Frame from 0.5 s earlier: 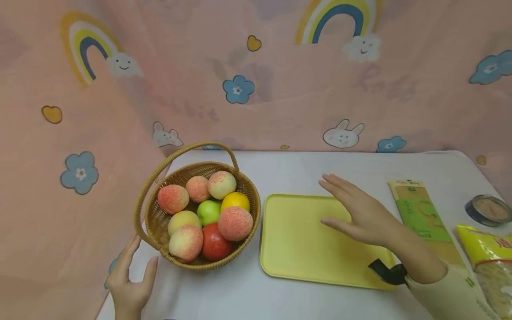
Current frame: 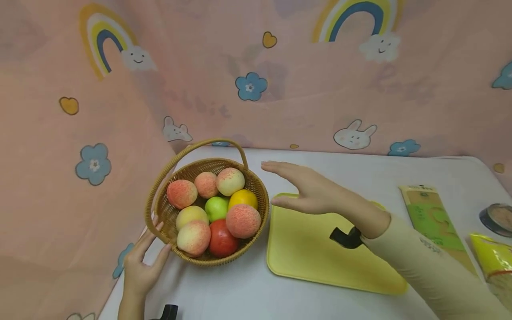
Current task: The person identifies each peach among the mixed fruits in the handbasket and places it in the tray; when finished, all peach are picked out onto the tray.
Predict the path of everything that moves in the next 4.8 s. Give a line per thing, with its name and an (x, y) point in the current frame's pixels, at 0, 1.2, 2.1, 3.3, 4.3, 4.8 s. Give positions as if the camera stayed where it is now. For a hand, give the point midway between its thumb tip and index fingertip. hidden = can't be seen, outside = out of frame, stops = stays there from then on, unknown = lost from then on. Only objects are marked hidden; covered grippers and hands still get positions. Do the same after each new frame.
red-pink peach: (182, 193) (182, 193) (183, 192) (184, 187) (286, 183) (298, 188)
right hand: (274, 183) (181, 171) (187, 192) (194, 188) (296, 187) (307, 193)

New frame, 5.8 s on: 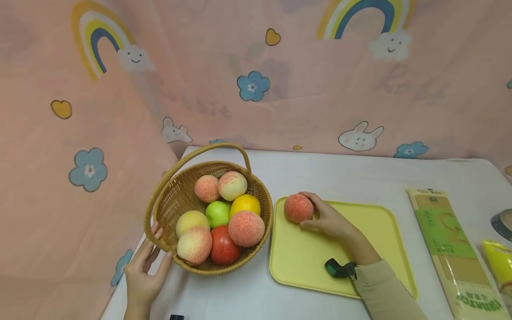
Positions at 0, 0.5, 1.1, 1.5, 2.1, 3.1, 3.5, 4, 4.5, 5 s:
large pink peach: (246, 228) (246, 228) (246, 228) (246, 228) (246, 228) (247, 218) (274, 209) (323, 206) (335, 215) (337, 209)
right hand: (305, 207) (308, 203) (299, 202) (274, 209) (253, 222) (254, 216) (279, 207) (328, 204) (345, 205) (348, 200)

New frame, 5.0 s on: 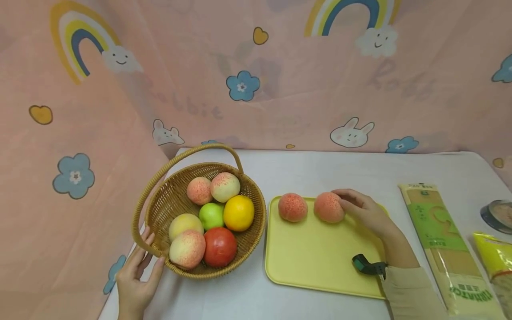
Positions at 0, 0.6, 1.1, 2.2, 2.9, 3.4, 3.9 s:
right hand: (341, 197) (342, 194) (327, 193) (218, 175) (201, 188) stops

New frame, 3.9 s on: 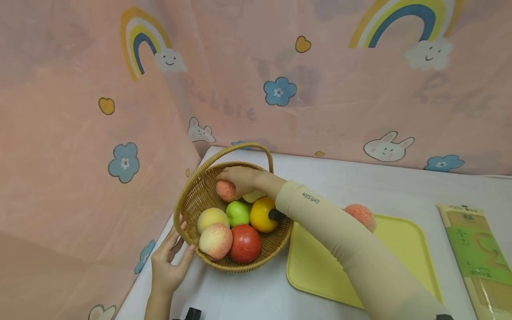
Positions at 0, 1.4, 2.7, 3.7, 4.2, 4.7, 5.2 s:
pink peach: (227, 189) (233, 195) (394, 219) (406, 228) stops
right hand: (230, 189) (237, 191) (398, 216) (409, 220) (412, 217) (398, 213) (360, 209)

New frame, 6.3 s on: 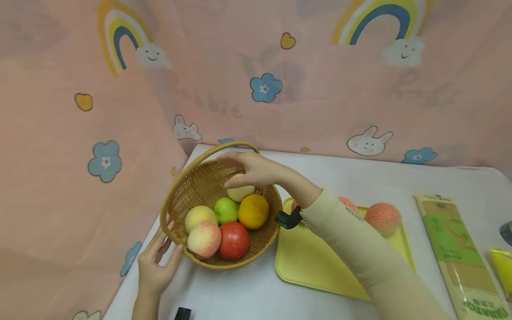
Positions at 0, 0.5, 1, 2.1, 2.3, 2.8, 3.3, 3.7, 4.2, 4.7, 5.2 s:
cream and pink peach: (240, 190) (240, 190) (240, 190) (239, 187) (239, 187) (239, 188) (239, 188) (239, 188) (228, 185) (240, 189) (293, 205)
right hand: (230, 172) (229, 176) (233, 179) (238, 182) (238, 183) (239, 185) (241, 188) (241, 188) (231, 183) (241, 189) (296, 204)

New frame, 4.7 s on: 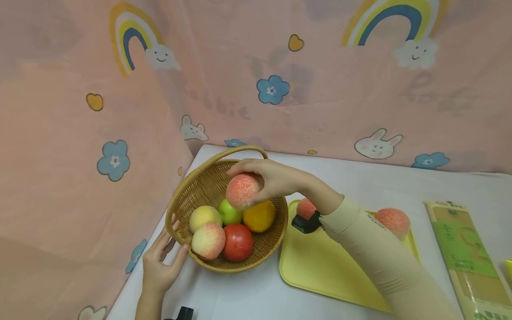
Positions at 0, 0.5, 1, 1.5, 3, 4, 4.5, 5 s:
cream and pink peach: (245, 191) (298, 208) (316, 245) (310, 254) (310, 259) stops
right hand: (246, 190) (301, 207) (319, 242) (313, 251) (316, 237) (228, 204) (216, 223) (219, 234)

